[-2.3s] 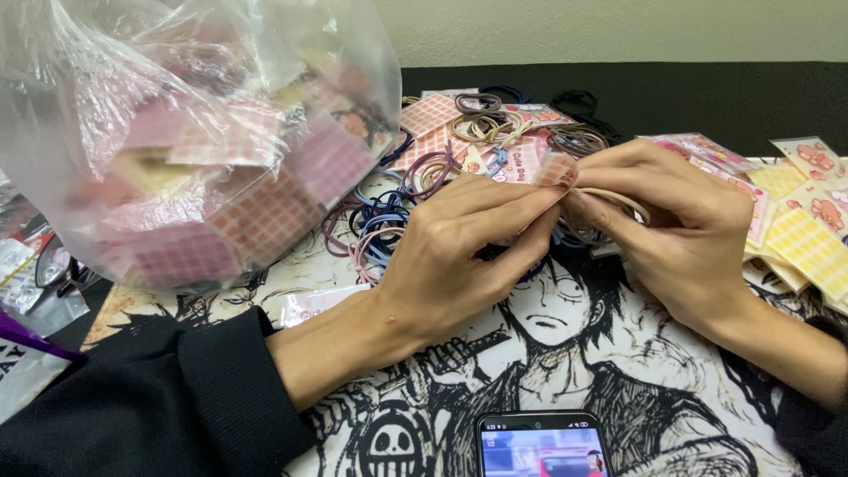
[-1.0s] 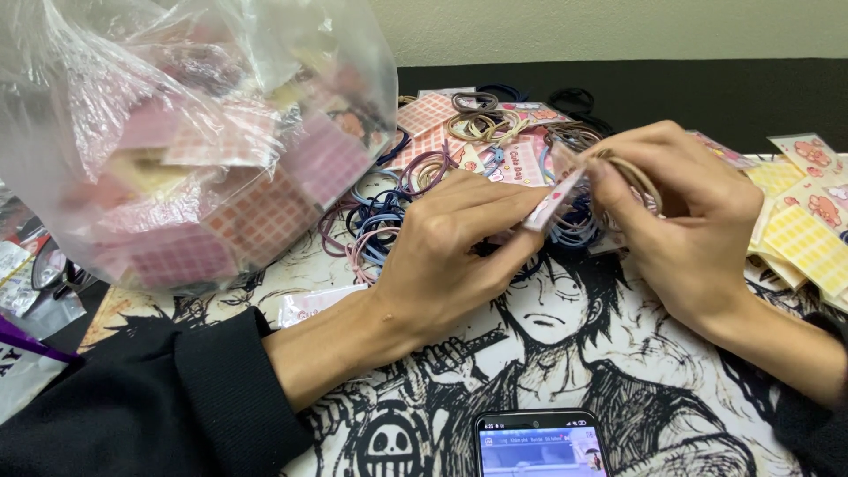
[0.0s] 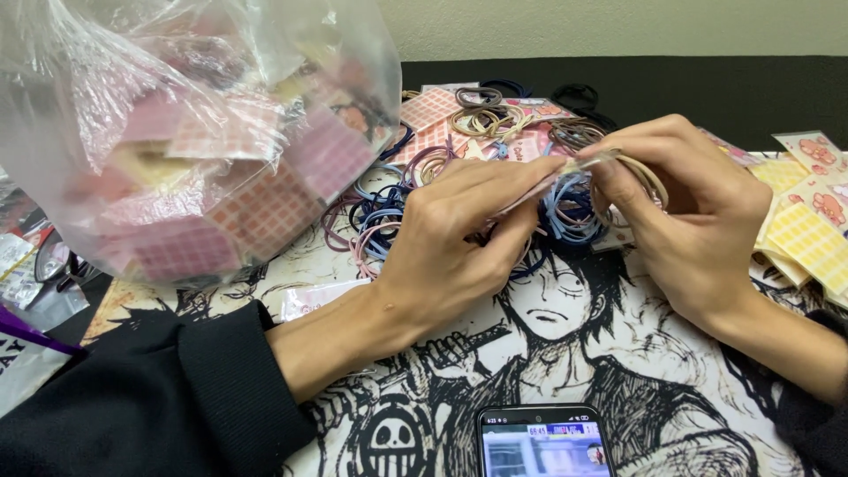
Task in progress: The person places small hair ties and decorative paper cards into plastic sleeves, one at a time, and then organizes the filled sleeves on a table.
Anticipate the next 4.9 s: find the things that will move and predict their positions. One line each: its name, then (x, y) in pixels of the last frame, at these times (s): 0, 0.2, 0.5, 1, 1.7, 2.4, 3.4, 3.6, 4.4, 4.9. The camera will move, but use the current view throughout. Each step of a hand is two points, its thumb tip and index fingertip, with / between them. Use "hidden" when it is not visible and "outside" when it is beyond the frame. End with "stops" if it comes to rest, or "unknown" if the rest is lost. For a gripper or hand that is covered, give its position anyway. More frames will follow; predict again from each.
pink checkered plastic sleeve: (534, 193) (526, 206) (501, 204) (516, 208) (518, 203) (524, 200) (558, 167) (567, 184) (540, 155) (551, 191)
beige hair ties: (632, 187) (633, 190) (622, 196) (605, 206) (607, 190) (596, 194) hidden hidden hidden hidden
left hand: (534, 207)/(558, 156) (555, 216)/(562, 181) (537, 203)/(541, 171) (542, 206)/(557, 175) (552, 216)/(562, 179) (541, 214)/(550, 172) (536, 190)/(539, 154) (541, 209)/(542, 166) (529, 176)/(523, 140) (563, 227)/(562, 195)
right hand: (596, 162)/(593, 147) (591, 168)/(589, 151) (620, 189)/(604, 186) (564, 207)/(575, 180) (569, 180)/(590, 161) (577, 189)/(573, 176) (580, 192)/(556, 173) (564, 218)/(537, 193) (587, 193)/(588, 147) (595, 183)/(587, 137)

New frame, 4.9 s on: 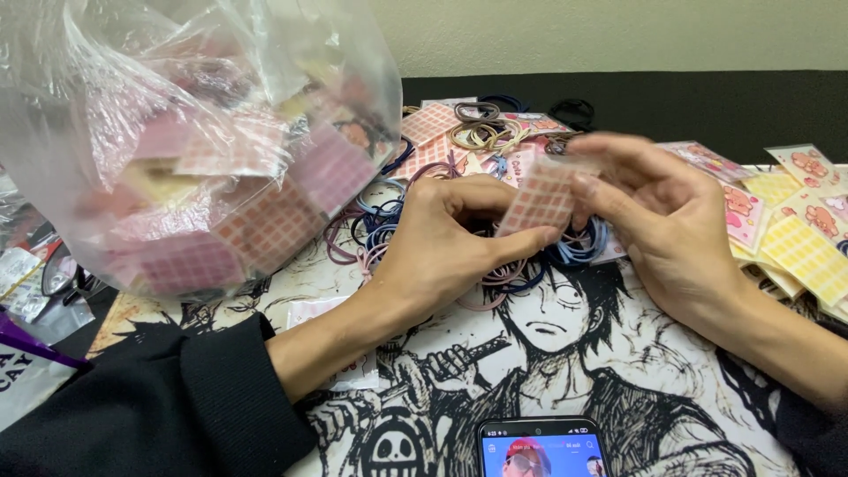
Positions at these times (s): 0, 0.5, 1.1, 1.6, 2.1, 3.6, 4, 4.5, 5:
pink checkered plastic sleeve: (545, 200) (542, 213) (548, 216) (548, 229) (547, 219) (547, 84) outside (143, 23) hidden
large translucent plastic bag of sleeves: (211, 158) (211, 158) (211, 158) (211, 158) (211, 158) (211, 158) (211, 158) (79, 162) (127, 171)
left hand: (556, 235)/(555, 204) (544, 218)/(558, 196) (550, 227)/(559, 203) (557, 247)/(561, 217) (552, 236)/(559, 203) (420, 210)/(438, 175) outside outside outside
right hand: (588, 192)/(579, 148) (584, 189)/(572, 172) (587, 193)/(558, 181) (585, 214)/(563, 201) (576, 215)/(563, 197) (578, 26)/(557, 61) outside outside outside

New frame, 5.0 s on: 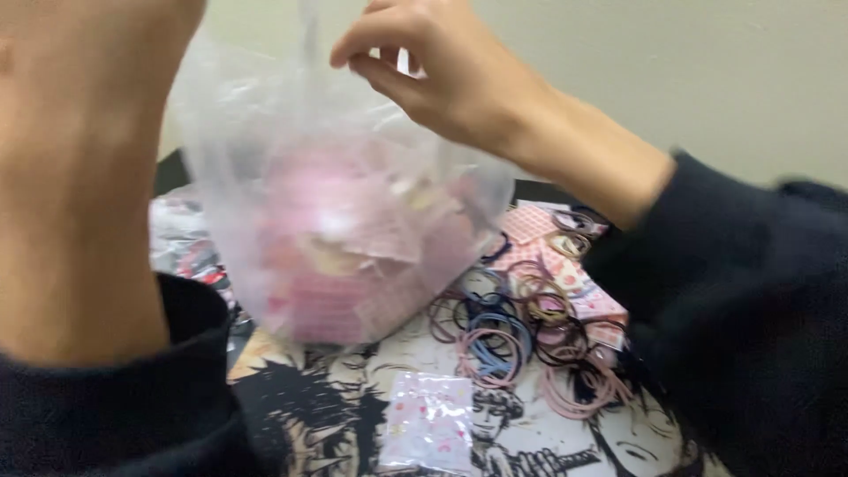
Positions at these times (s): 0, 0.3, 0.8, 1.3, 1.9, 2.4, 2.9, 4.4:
large translucent plastic bag of sleeves: (344, 205) (249, 162) (393, 223) stops
pink checkered plastic sleeve with bunny print: (429, 423) (429, 423) (429, 423) (463, 378) (475, 393) (471, 389) (461, 374) (658, 257)
dark brown hair ties: hidden hidden hidden hidden hidden hidden (618, 316) (648, 301)
left hand: (493, 79)/(478, 93) (571, 178)/(568, 182) (429, 397)/(565, 229) (480, 360)/(564, 213) (507, 391)/(472, 336) (483, 385)/(492, 320) (479, 360)/(483, 314) (651, 230)/(647, 212)
right hand: (374, 70)/(353, 81) (528, 422)/(490, 391) (624, 391)/(597, 362) (605, 396)/(594, 357) outside (613, 390)/(599, 363) (630, 344)/(621, 313) (672, 300)/(676, 277)

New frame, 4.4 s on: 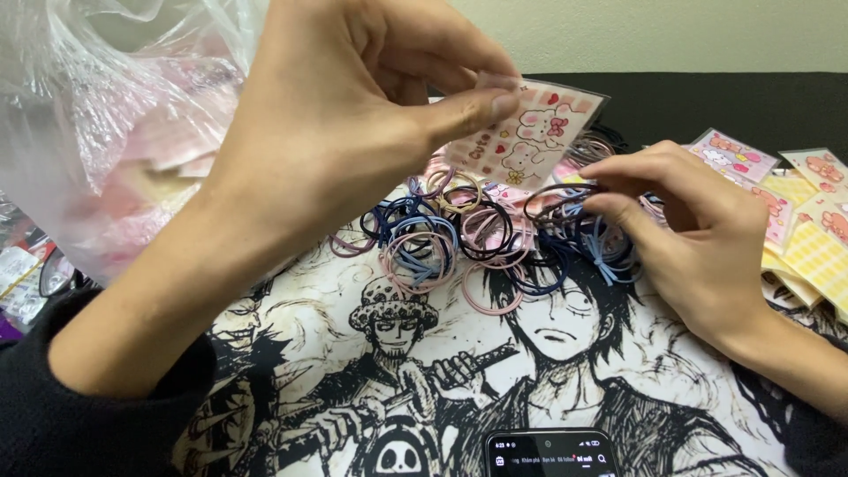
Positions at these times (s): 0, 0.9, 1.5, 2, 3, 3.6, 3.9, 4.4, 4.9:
pink checkered plastic sleeve with bunny print: (519, 134) (477, 143) (512, 190) (516, 221) (541, 208) (545, 212) (542, 205) (536, 220) (536, 213)
dark brown hair ties: (562, 204) (654, 387) (632, 319) (572, 312) (626, 427) (619, 412) (629, 307) (605, 247) (605, 240)
left hand: (531, 106)/(523, 82) (451, 162)/(511, 54) (520, 181)/(518, 127) (542, 209)/(546, 178) (539, 215)/(542, 182) (547, 217)/(550, 192) (544, 217)/(543, 205) (566, 241)/(568, 214) (543, 221)/(556, 190)
right hand: (586, 198)/(588, 170) (564, 416)/(596, 453) (547, 328)/(547, 367) (553, 275)/(528, 255) (531, 442)/(543, 470) (524, 411)/(537, 453) (549, 271)/(543, 274) (577, 228)/(577, 187) (586, 210)/(590, 179)

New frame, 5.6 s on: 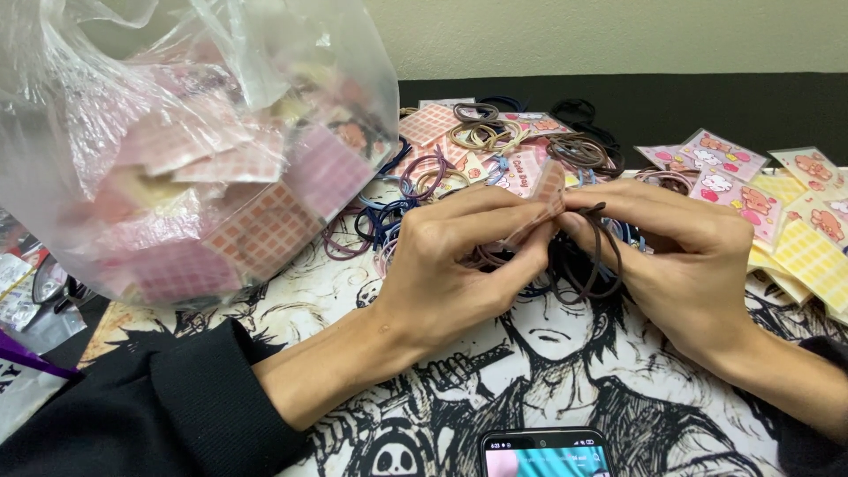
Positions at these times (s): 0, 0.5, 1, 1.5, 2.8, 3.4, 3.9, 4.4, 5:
pink checkered plastic sleeve with bunny print: (537, 207) (531, 207) (550, 215) (545, 186) (527, 230) (507, 215) (566, 221) (543, 210) (544, 226)
dark brown hair ties: (587, 252) (604, 248) (605, 247) (635, 220) (593, 251) (578, 215) hidden hidden hidden
left hand: (548, 231)/(561, 211) (546, 228)/(559, 213) (550, 242)/(561, 210) (521, 211)/(525, 189) (554, 241)/(559, 201) (546, 234)/(546, 189) (571, 262)/(569, 186) (520, 206)/(518, 174) (522, 206)/(521, 179)
right hand: (567, 224)/(567, 201) (571, 221)/(566, 202) (580, 215)/(579, 185) (607, 185)/(598, 169) (570, 234)/(575, 204) (613, 200)/(559, 201) (579, 219)/(549, 214) (529, 359)/(507, 208) (542, 454)/(506, 229)

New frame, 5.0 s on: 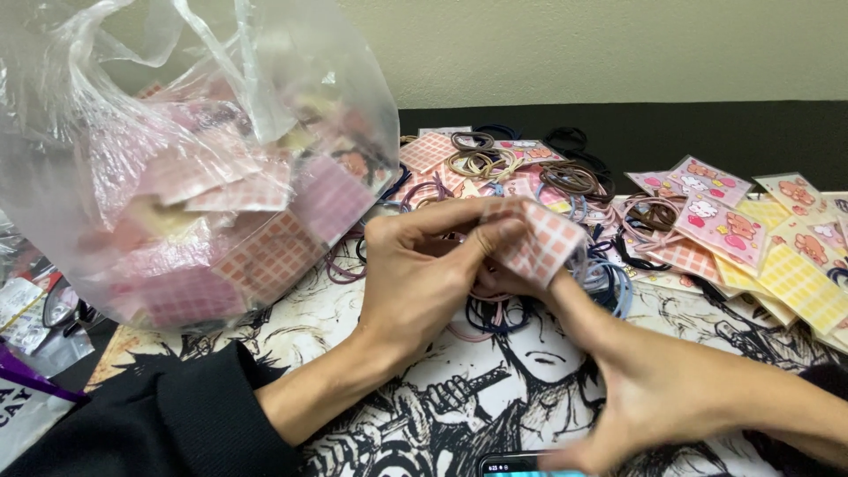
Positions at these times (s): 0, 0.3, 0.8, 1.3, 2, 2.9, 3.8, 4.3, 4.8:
pink checkered plastic sleeve with bunny print: (537, 241) (543, 227) (535, 223) (547, 228) (555, 244) (560, 273) (563, 273) (563, 258) (535, 253)
left hand: (515, 223)/(514, 198) (522, 225)/(522, 194) (514, 223)/(513, 198) (548, 256)/(542, 221) (545, 246)/(552, 244) (544, 283)/(556, 268) (548, 288)/(556, 263) (543, 277)/(550, 250) (561, 262)/(556, 227)
right hand: (538, 462)/(501, 244) (539, 325)/(513, 232) (567, 259)/(562, 204) (583, 241)/(577, 195) (610, 209)/(579, 198) (584, 244)/(557, 238) (578, 252)/(553, 244) (580, 248)/(559, 232) (576, 238)/(568, 232)

